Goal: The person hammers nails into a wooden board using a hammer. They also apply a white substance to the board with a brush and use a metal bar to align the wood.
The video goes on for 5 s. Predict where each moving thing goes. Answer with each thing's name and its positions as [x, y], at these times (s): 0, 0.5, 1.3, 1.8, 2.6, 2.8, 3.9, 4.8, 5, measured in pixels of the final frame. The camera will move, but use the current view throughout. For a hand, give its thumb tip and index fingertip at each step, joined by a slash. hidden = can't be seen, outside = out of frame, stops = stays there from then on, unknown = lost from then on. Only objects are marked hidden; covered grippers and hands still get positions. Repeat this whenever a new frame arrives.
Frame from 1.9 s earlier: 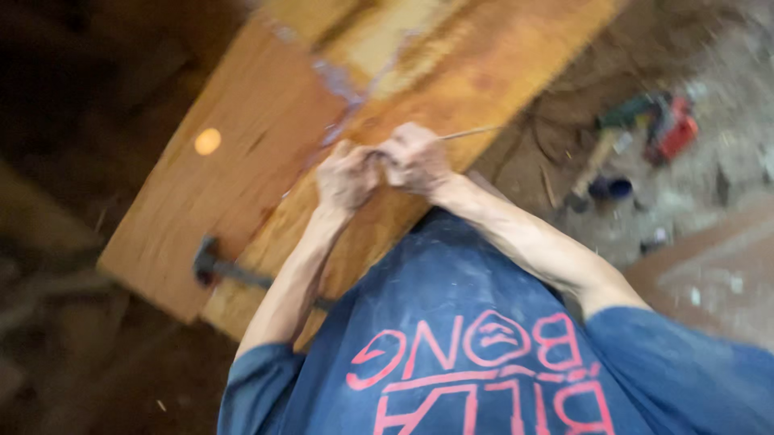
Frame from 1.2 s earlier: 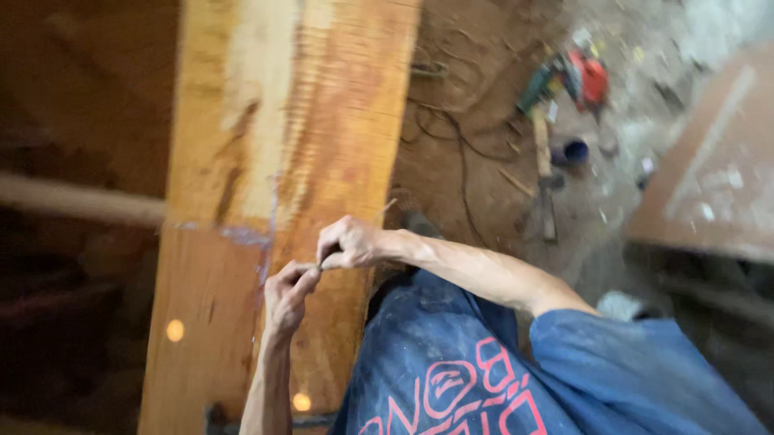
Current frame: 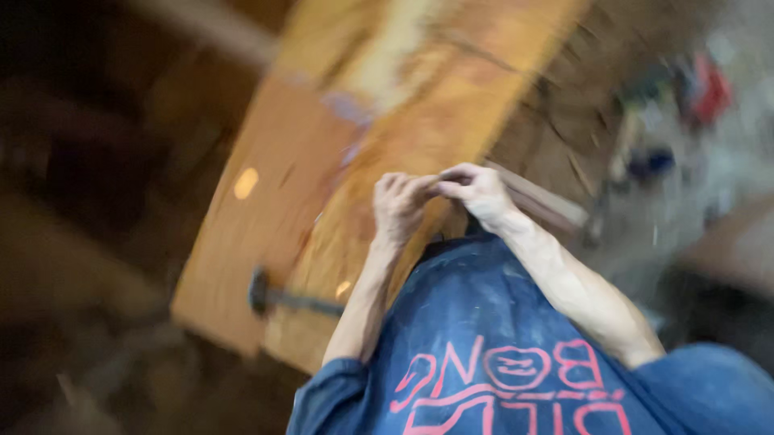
short wood sliver: hidden hidden [584, 288] [582, 298] [579, 311] [634, 313] [373, 185] [348, 182] [346, 181]
flat wooden glue spreader: hidden hidden [578, 366] [489, 310] [520, 351] [589, 368] [401, 130] [373, 120] [365, 110]
left hand: [435, 187]/[433, 179] [542, 183]/[540, 169] [573, 297]/[566, 296] [524, 306]/[521, 302] [571, 318]/[565, 314] [623, 322]/[618, 319] [387, 203]/[387, 196] [363, 194]/[363, 191] [362, 194]/[362, 191]
right hand: [440, 187]/[439, 181] [567, 214]/[566, 210] [557, 330]/[550, 325] [467, 292]/[469, 300] [488, 347]/[486, 342] [549, 370]/[547, 364] [439, 150]/[433, 137] [408, 136]/[396, 127] [401, 127]/[388, 115]

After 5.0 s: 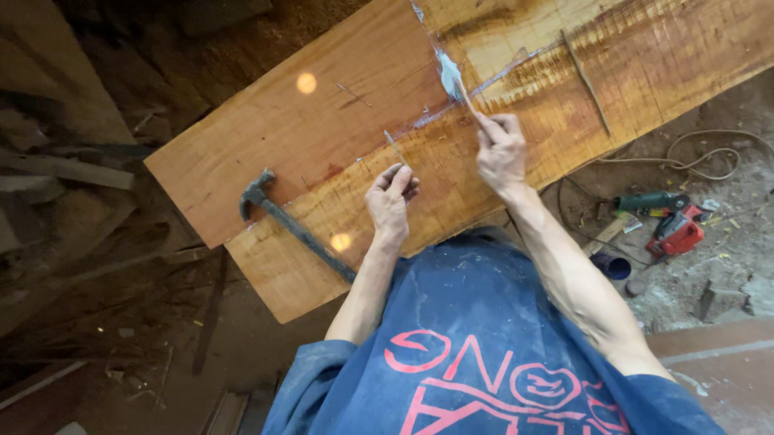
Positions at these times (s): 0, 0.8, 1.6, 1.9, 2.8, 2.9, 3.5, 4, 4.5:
short wood sliver: [394, 147] [404, 150] [422, 144] [531, 233] [544, 379] [556, 364] [489, 154] [473, 55] [456, 19]
flat wooden glue spreader: [463, 94] [461, 86] [467, 121] [581, 289] hidden hidden hidden hidden hidden
left hand: [403, 170]/[402, 165] [408, 171]/[409, 167] [421, 167]/[421, 163] [505, 246]/[507, 237] [514, 370]/[510, 361] [523, 354]/[515, 347] [482, 173]/[470, 178] [465, 107]/[458, 103] [458, 100]/[452, 95]
right hand: [481, 132]/[478, 114] [477, 123]/[474, 105] [482, 159]/[479, 145] [556, 316]/[560, 305] [499, 373]/[494, 364] [523, 366]/[522, 358] [487, 166]/[490, 163] [480, 73]/[484, 74] [468, 43]/[470, 41]

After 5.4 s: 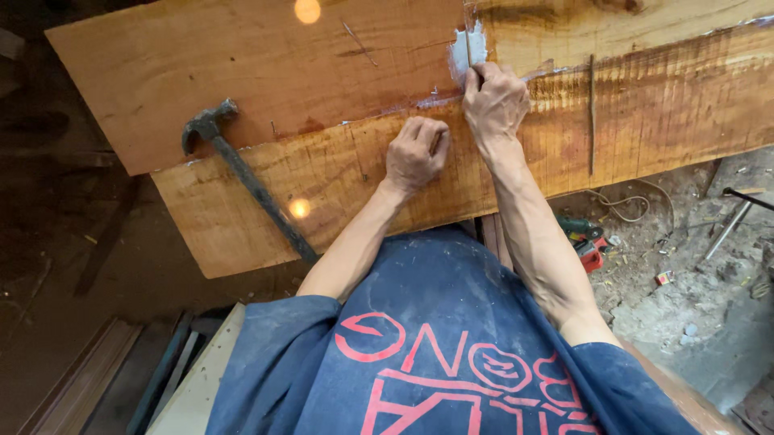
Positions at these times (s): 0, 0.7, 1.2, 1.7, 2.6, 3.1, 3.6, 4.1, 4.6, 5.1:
claw hammer with dark handle: [243, 175] [276, 161] [549, 154] [507, 171] [512, 170] [494, 147] [491, 142] [494, 139] [502, 133] [503, 126]
left hand: [446, 131]/[443, 128] [317, 200]/[294, 192] [458, 105]/[456, 93] [466, 51]/[462, 21] [472, 61]/[468, 30] [471, 57]/[467, 30] [472, 58]/[468, 30] [473, 64]/[468, 36] [471, 60]/[467, 31] [459, 42]/[457, 3]
right hand: [471, 69]/[477, 66] [419, 178]/[424, 165] [535, 141]/[545, 139] [496, 156]/[504, 151] [503, 155]/[503, 149] [493, 128]/[514, 101] [490, 127]/[499, 108] [493, 131]/[505, 110] [499, 125]/[512, 110] [503, 115]/[517, 98]

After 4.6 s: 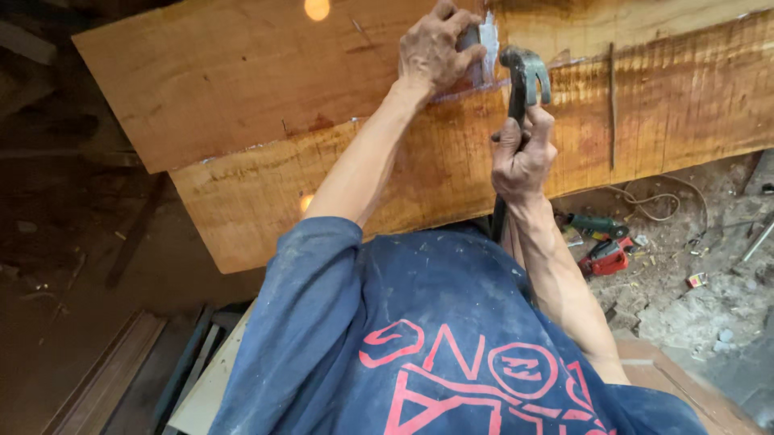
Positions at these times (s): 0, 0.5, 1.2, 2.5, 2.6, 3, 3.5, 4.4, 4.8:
claw hammer with dark handle: [513, 128] [513, 121] [510, 115] [499, 142] [505, 126] [500, 124] [511, 122] [568, 105] [568, 105]
left hand: [481, 55]/[476, 25] [468, 37]/outside [461, 44]/[463, 3] [467, 54]/[465, 4] [465, 57]/[462, 7] [465, 48]/[463, 3] [457, 50]/[462, 12] [448, 108]/[450, 86] [442, 107]/[444, 86]
right hand: [508, 120]/[523, 104] [513, 110]/[527, 92] [509, 93]/[518, 82] [497, 123]/[504, 109] [504, 117]/[513, 101] [499, 110]/[506, 93] [507, 104]/[518, 84] [490, 94]/[479, 54] [500, 93]/[475, 68]

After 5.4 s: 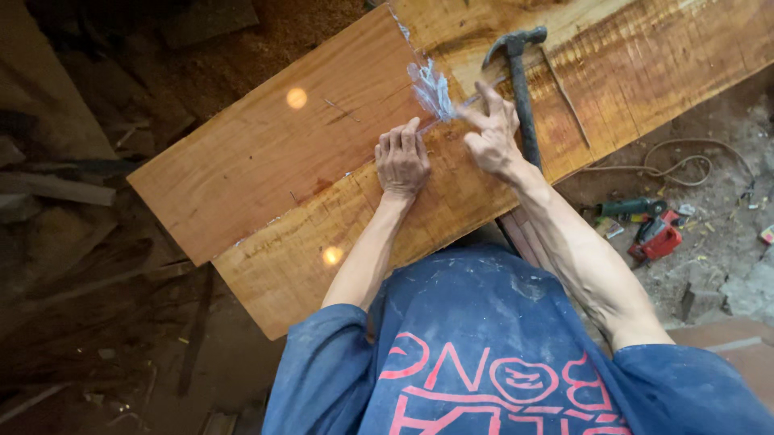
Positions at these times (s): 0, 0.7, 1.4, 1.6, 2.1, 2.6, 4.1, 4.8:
claw hammer with dark handle: [525, 103] [525, 103] [525, 103] [525, 103] [525, 103] [525, 103] [479, 146] [478, 132]
left hand: [418, 135]/[415, 117] [416, 135]/[411, 121] [403, 134]/[397, 117] [402, 134]/[396, 117] [404, 131]/[398, 117] [404, 130]/[398, 113] [414, 120]/[408, 83] [413, 123]/[406, 85]
right hand: [464, 140]/[453, 108] [436, 114]/[430, 69] [438, 126]/[426, 79] [425, 120]/[411, 68] [416, 87]/[409, 40] [460, 163]/[455, 131] [475, 158]/[477, 160] [475, 129]/[479, 139]

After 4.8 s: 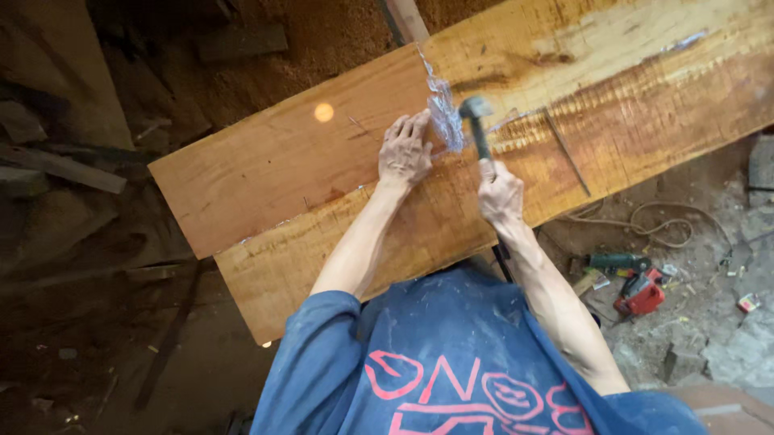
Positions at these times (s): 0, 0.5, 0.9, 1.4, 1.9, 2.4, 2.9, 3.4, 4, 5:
claw hammer with dark handle: [486, 163] [517, 220] [529, 238] [485, 256] [483, 264] [495, 265] [499, 234] [523, 220] [535, 185] [535, 185]
left hand: [428, 148]/[425, 113] [439, 180]/[448, 160] [444, 178]/[450, 161] [444, 181]/[450, 163] [411, 224]/[411, 209] [404, 238]/[402, 220] [400, 240]/[399, 223] [398, 232]/[398, 218] [402, 194]/[400, 184] [380, 189]/[382, 180]
right hand: [485, 160]/[486, 170] [520, 217]/[521, 228] [524, 233]/[523, 247] [489, 257]/[493, 262] [476, 267]/[488, 275] [494, 272]/[502, 272] [500, 234]/[510, 243] [514, 225]/[526, 226] [449, 189]/[461, 158] [429, 197]/[443, 170]

